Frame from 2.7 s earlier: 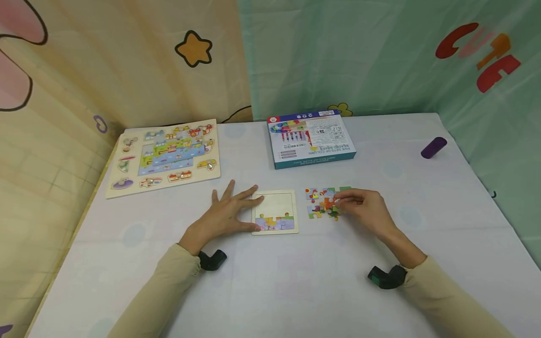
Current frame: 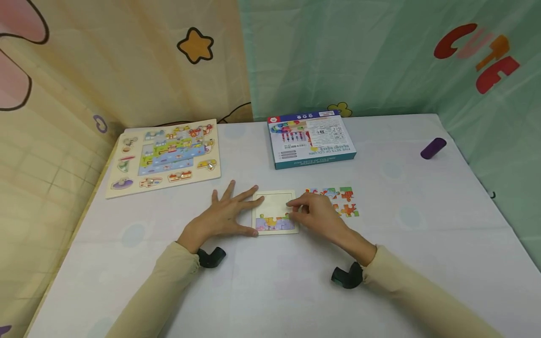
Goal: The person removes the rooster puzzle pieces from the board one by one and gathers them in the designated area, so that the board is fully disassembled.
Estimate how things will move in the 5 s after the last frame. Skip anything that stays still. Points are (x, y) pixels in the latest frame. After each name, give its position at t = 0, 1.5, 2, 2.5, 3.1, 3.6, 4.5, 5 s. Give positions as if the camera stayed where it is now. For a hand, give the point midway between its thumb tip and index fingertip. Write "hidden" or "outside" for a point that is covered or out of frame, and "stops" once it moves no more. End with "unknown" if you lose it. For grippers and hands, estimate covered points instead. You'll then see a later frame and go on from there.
purple corner puzzle piece: (261, 223) (261, 224) (261, 223) (280, 225) (314, 230) (318, 232) stops
right hand: (288, 212) (265, 223) (263, 222) (284, 223) (318, 228) (323, 230) (323, 230) (318, 227)

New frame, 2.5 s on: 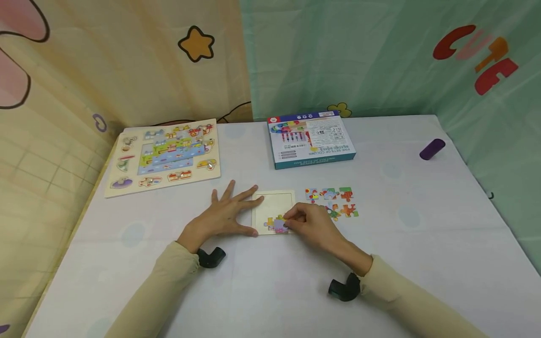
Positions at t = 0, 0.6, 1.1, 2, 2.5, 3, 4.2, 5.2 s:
purple corner puzzle piece: (280, 225) (313, 230) (318, 232) stops
yellow and purple puzzle piece: (270, 223) (270, 223) (270, 223) (270, 223) (270, 223) (270, 223) (274, 224) (332, 228)
right hand: (283, 223) (318, 228) (322, 230) (322, 230) (318, 228) (286, 223) (279, 223) (340, 225)

